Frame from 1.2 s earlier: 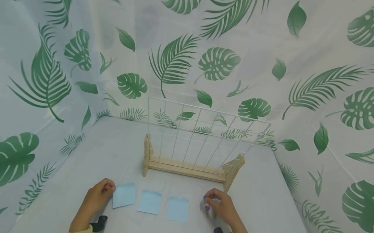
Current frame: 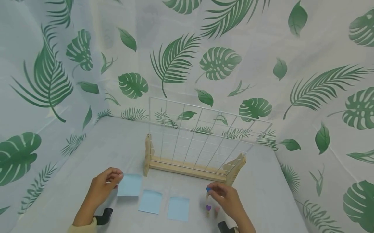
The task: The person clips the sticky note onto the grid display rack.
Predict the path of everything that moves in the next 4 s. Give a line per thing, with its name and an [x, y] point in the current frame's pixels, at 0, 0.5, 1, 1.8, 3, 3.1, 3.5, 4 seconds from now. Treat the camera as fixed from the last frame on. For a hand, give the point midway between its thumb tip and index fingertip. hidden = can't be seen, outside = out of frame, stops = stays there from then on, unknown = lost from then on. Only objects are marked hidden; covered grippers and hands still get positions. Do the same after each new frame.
light blue sticky note: [130, 185] [133, 184] [135, 183] [139, 178] [147, 176] [148, 176] [151, 174] [151, 172]
wooden clip with blue heart: [208, 192] [208, 187] [208, 183] [206, 177] [200, 170] [199, 170] [197, 167] [194, 166]
left hand: [130, 174] [132, 172] [135, 171] [139, 166] [147, 163] [147, 163] [150, 163] [150, 160]
right hand: [214, 188] [214, 185] [214, 181] [212, 176] [207, 170] [206, 169] [203, 166] [201, 164]

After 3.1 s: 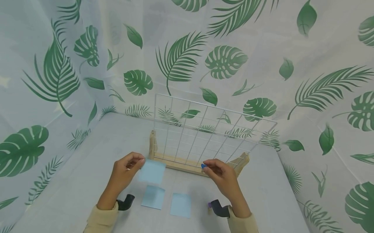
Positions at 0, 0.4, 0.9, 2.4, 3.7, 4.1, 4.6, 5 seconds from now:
light blue sticky note: [152, 172] [155, 170] [156, 168] [162, 158] [171, 151] [172, 147] [173, 141] [173, 138]
wooden clip with blue heart: [203, 168] [201, 165] [198, 163] [197, 155] [197, 144] [197, 142] [196, 139] [194, 136]
left hand: [151, 160] [154, 160] [154, 157] [161, 146] [169, 139] [170, 135] [171, 130] [170, 127]
right hand: [209, 167] [207, 164] [204, 162] [204, 153] [205, 143] [205, 141] [204, 137] [202, 134]

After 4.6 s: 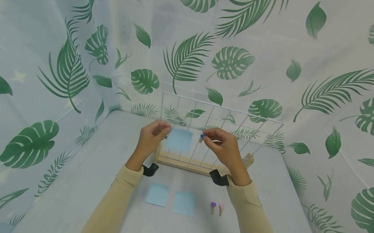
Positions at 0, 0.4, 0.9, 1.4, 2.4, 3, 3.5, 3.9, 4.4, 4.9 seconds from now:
light blue sticky note: [179, 140] [179, 137] [179, 135] [179, 129] [180, 123] [181, 121] [181, 118] stops
wooden clip with blue heart: [202, 138] [200, 135] [197, 130] [195, 127] [191, 117] [190, 110] [185, 108] stops
left hand: [177, 128] [177, 125] [176, 123] [176, 118] [179, 112] [180, 109] [180, 109] [179, 109] [178, 113] [179, 123]
right hand: [210, 136] [207, 133] [205, 129] [203, 126] [200, 116] [198, 108] [193, 107] [198, 109] [198, 118] [203, 129]

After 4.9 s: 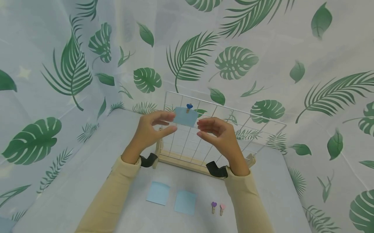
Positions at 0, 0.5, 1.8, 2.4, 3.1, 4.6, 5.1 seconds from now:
left hand: [181, 122] [180, 130] [175, 149] [173, 153] [172, 158] [169, 166] [169, 168]
right hand: [205, 129] [209, 138] [221, 156] [223, 161] [223, 163] [226, 173] [226, 176]

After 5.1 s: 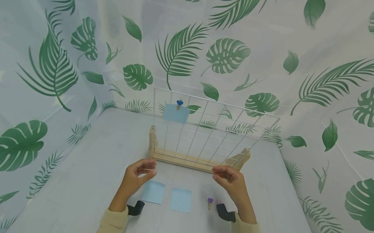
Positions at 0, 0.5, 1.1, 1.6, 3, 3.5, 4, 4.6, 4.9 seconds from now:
wooden clip with purple heart: [210, 203] [210, 203] [210, 203] [210, 203] [210, 203] [209, 203] [209, 203] [211, 196] [213, 194]
left hand: [162, 167] [161, 169] [161, 173] [162, 176] [157, 178] [154, 180] stops
right hand: [220, 173] [218, 175] [217, 178] [217, 181] [215, 194] [215, 196] [216, 198] [218, 193] [220, 191]

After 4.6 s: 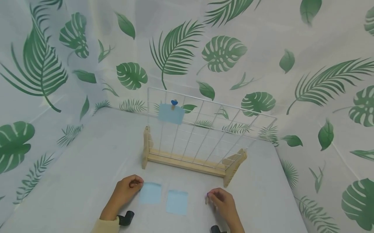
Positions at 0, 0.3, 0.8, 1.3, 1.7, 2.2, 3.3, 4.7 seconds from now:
light blue sticky note: [151, 194] [150, 192] [150, 191] [150, 190] [151, 191] [153, 189] [156, 186] [160, 180]
wooden clip with purple heart: [207, 197] [209, 196] [210, 194] [213, 192] [213, 192] [215, 191] [216, 188] [217, 181]
left hand: [149, 183] [149, 182] [150, 180] [150, 179] [151, 179] [152, 178] [155, 174] [159, 168]
right hand: [214, 194] [216, 192] [217, 191] [219, 188] [219, 188] [220, 186] [221, 185] [222, 177]

